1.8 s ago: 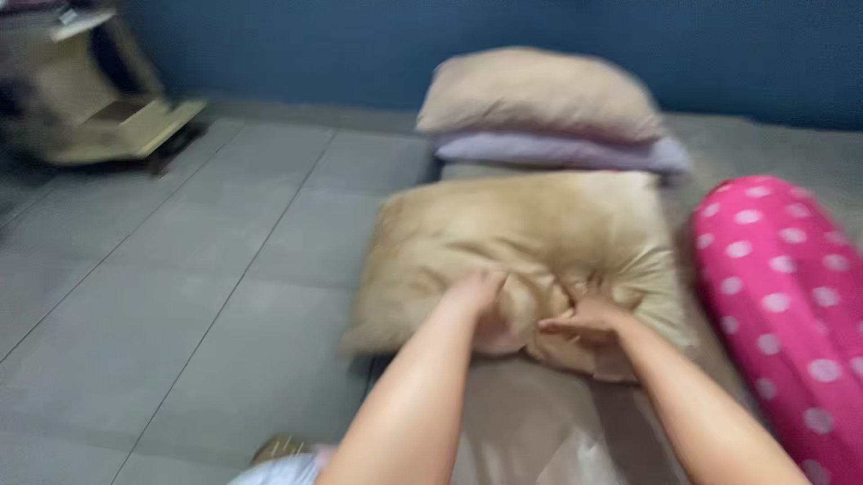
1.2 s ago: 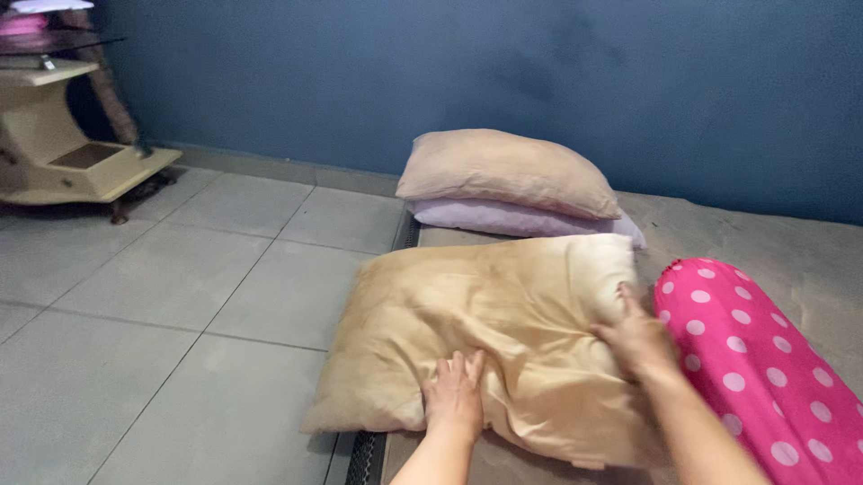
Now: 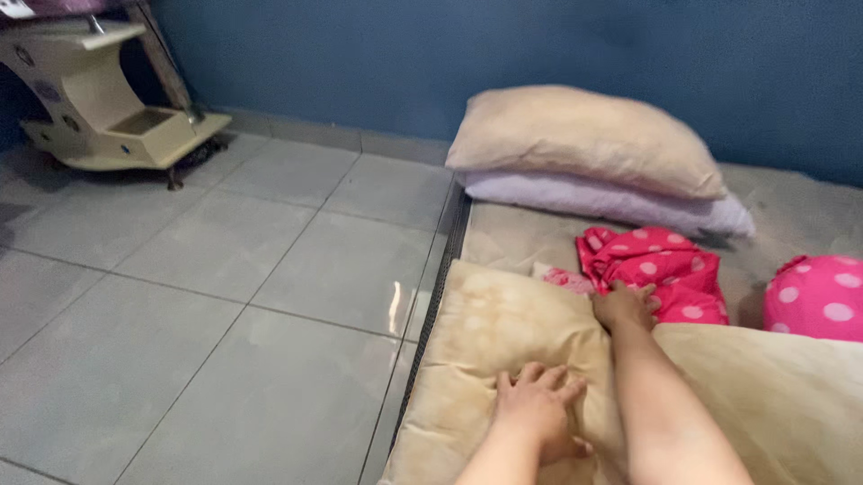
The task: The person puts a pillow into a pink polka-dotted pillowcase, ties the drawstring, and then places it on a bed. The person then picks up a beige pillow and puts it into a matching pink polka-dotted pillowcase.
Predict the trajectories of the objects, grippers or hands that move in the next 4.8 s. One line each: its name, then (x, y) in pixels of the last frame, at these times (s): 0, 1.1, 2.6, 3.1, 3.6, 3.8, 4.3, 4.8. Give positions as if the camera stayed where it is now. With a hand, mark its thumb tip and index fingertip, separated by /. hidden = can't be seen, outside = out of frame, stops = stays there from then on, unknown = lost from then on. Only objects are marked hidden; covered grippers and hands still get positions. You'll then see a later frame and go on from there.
stained beige pillow: (587, 384) (418, 435) stops
pink polka-dotted pillowcase: (647, 267) (671, 203) (580, 253) (525, 334) (521, 298) (537, 264) (455, 296) (396, 295)
left hand: (587, 458)/(581, 380) (592, 376)/(547, 310) (424, 228)/(405, 205) (436, 227)/(479, 251) (520, 187)/(503, 197) (539, 240)/(530, 251) (424, 147)/(402, 164) (271, 158)/(276, 157)
right hand: (592, 289)/(614, 279) (794, 140)/(796, 129) (825, 12)/outside (506, 192)/(513, 163) (521, 303)/(525, 294) (568, 183)/(560, 181) (443, 104)/(418, 92) (290, 110)/(284, 109)

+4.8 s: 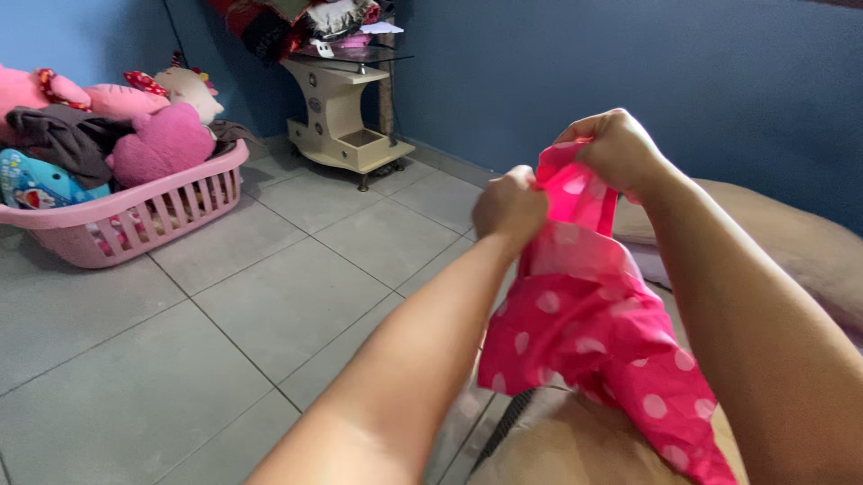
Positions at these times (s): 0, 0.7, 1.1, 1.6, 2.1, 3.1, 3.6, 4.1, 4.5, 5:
stained beige pillow: (593, 445) (593, 445) (593, 445) (593, 445) (593, 400) (573, 402) (585, 414) (585, 404) (579, 413) (560, 405)
pink polka-dotted pillowcase: (593, 310) (484, 269) (499, 352) (490, 369) (487, 360) (502, 335) (523, 335) (533, 338) (524, 340) (521, 324)
left hand: (536, 183)/(531, 184) (424, 228)/(432, 225) (505, 327)/(501, 327) (506, 339)/(504, 349) (505, 305)/(494, 321) (577, 324)/(580, 326) (466, 372)/(461, 364) (486, 392)/(487, 409) (468, 370)/(469, 367) (513, 328)/(508, 328)
right hand: (563, 155)/(556, 153) (599, 220)/(598, 231) (589, 291)/(583, 294) (563, 300)/(562, 297) (591, 332)/(629, 326) (580, 315)/(575, 320) (633, 309)/(643, 317) (519, 414)/(519, 400) (491, 426)/(494, 406) (525, 348)/(523, 349)

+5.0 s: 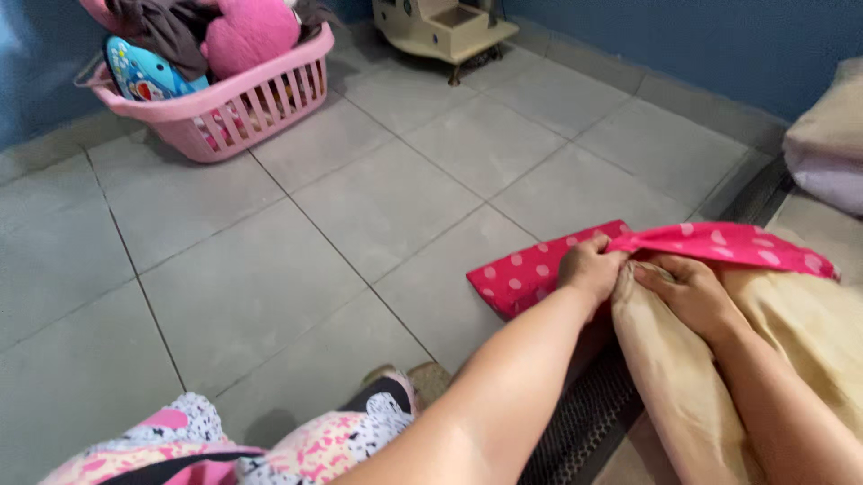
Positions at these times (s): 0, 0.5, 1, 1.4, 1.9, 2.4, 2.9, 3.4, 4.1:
stained beige pillow: (755, 370) (758, 365) (777, 410) (780, 412) (774, 386) (781, 404) (813, 398) (792, 379) (797, 296)
pink polka-dotted pillowcase: (641, 245) (663, 240) (666, 256) (676, 251) (674, 239) (613, 221) (597, 213) (609, 216) (597, 251)
left hand: (630, 248)/(621, 248) (664, 305)/(644, 293) (620, 328)/(602, 307) (609, 327)/(590, 305) (680, 295)/(680, 254) (691, 233)/(686, 200) (761, 182)/(705, 182) (802, 209)/(727, 207) outside
right hand: (639, 273)/(635, 274) (670, 204)/(671, 196) (668, 282)/(664, 283) (845, 277)/outside (801, 266)/(862, 253) (737, 239)/(762, 226) (701, 259)/(695, 238) (654, 269)/(668, 233) (661, 249)/(678, 217)

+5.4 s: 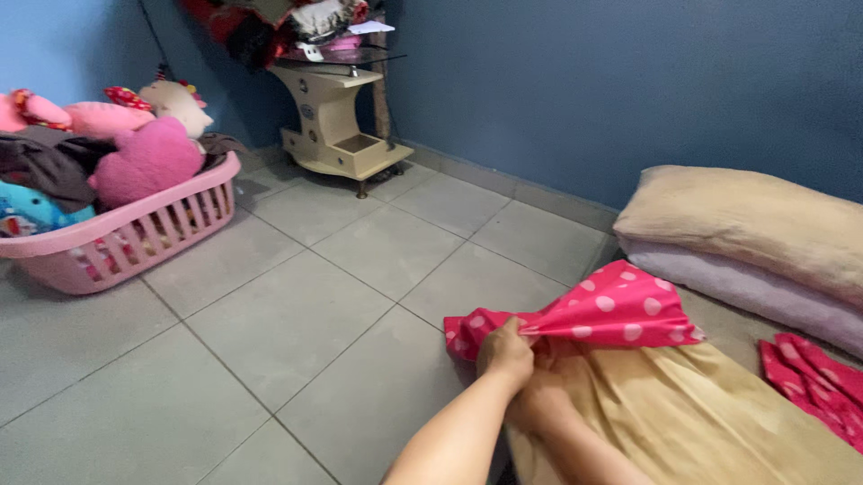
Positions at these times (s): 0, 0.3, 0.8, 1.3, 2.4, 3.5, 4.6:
stained beige pillow: (647, 411) (655, 408) (655, 404) (654, 404) (640, 445) (582, 428) (612, 455)
pink polka-dotted pillowcase: (593, 317) (588, 309) (561, 272) (553, 295) (559, 351) (443, 330) (582, 355)
left hand: (520, 334)/(521, 322) (528, 345)/(519, 330) (549, 314)/(532, 280) (542, 356)/(548, 348) (570, 472)/(560, 401) (558, 295)/(564, 284) (522, 422)/(519, 413)
right hand: (497, 392)/(501, 365) (537, 346)/(550, 349) (572, 295)/(573, 284) (579, 311)/(580, 311) (663, 361)/(685, 352) (538, 348)/(544, 339) (590, 385)/(601, 379)

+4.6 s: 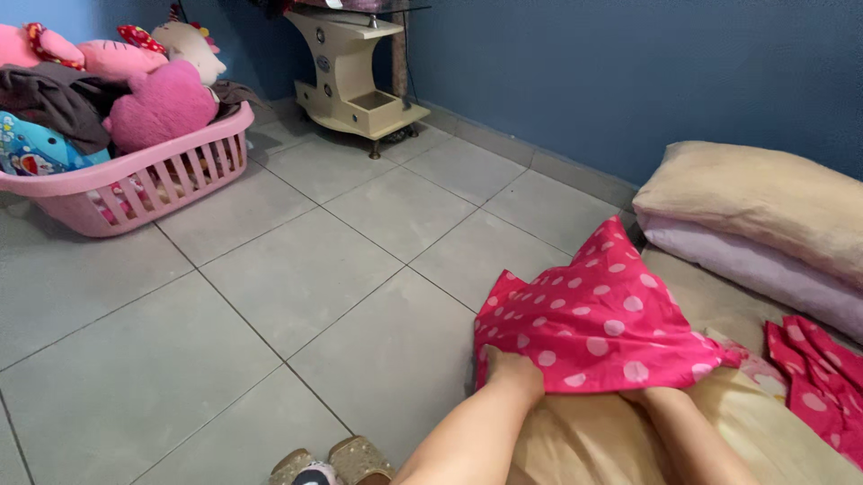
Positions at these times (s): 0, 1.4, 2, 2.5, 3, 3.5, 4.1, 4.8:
stained beige pillow: (614, 418) (601, 351) (626, 392) (627, 384) (611, 403) (631, 406) (582, 384) (576, 367)
pink polka-dotted pillowcase: (593, 323) (576, 264) (620, 280) (588, 312) (571, 305) (586, 310) (513, 279) (519, 290)
left hand: (529, 382)/(526, 374) (534, 316)/(527, 312) (592, 370)/(589, 369) (542, 391)/(543, 392) (542, 364)/(542, 358) (551, 369)/(550, 363) (580, 269)/(589, 258) (628, 289)/(628, 257)
right hand: (599, 352)/(610, 347) (622, 266)/(627, 254) (606, 256)/(613, 248) (507, 346)/(505, 337) (625, 361)/(620, 351) (681, 356)/(707, 347) (587, 327)/(597, 309) (612, 264)/(613, 265)

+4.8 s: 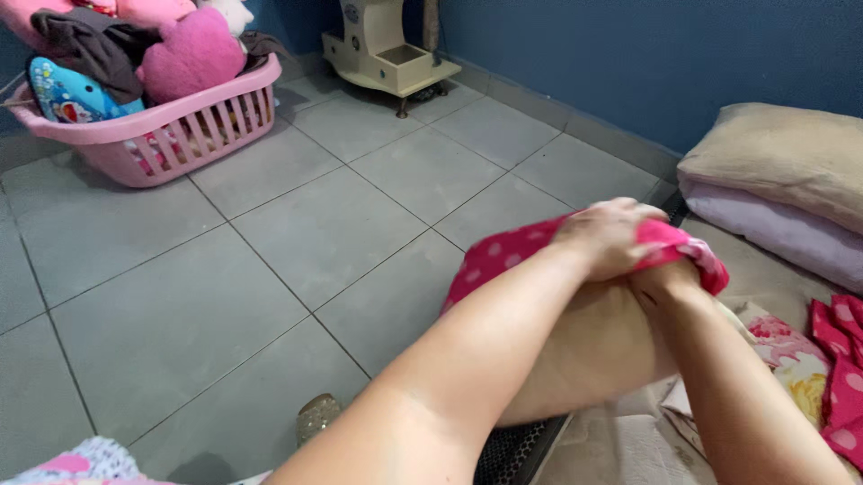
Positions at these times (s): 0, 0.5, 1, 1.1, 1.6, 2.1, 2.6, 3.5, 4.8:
stained beige pillow: (593, 330) (611, 354) (628, 340) (624, 335) (612, 282) (606, 264) (600, 269) (606, 266) (543, 278)
pink polka-dotted pillowcase: (539, 249) (600, 274) (595, 268) (591, 263) (566, 231) (492, 233) (479, 231) (480, 235) (535, 213)
left hand: (657, 250)/(659, 217) (547, 334)/(547, 330) (529, 302)/(531, 302) (528, 280)/(530, 278) (540, 232)/(538, 234) (524, 315)/(550, 295) (507, 284)/(510, 256) (539, 288)/(535, 262) (492, 218)/(477, 210)
right hand: (640, 227)/(640, 228) (662, 296)/(661, 299) (542, 427)/(520, 352) (537, 382)/(544, 336) (614, 269)/(630, 256) (624, 228)/(634, 214) (613, 243)/(609, 225) (628, 234)/(631, 211) (542, 262)/(531, 229)

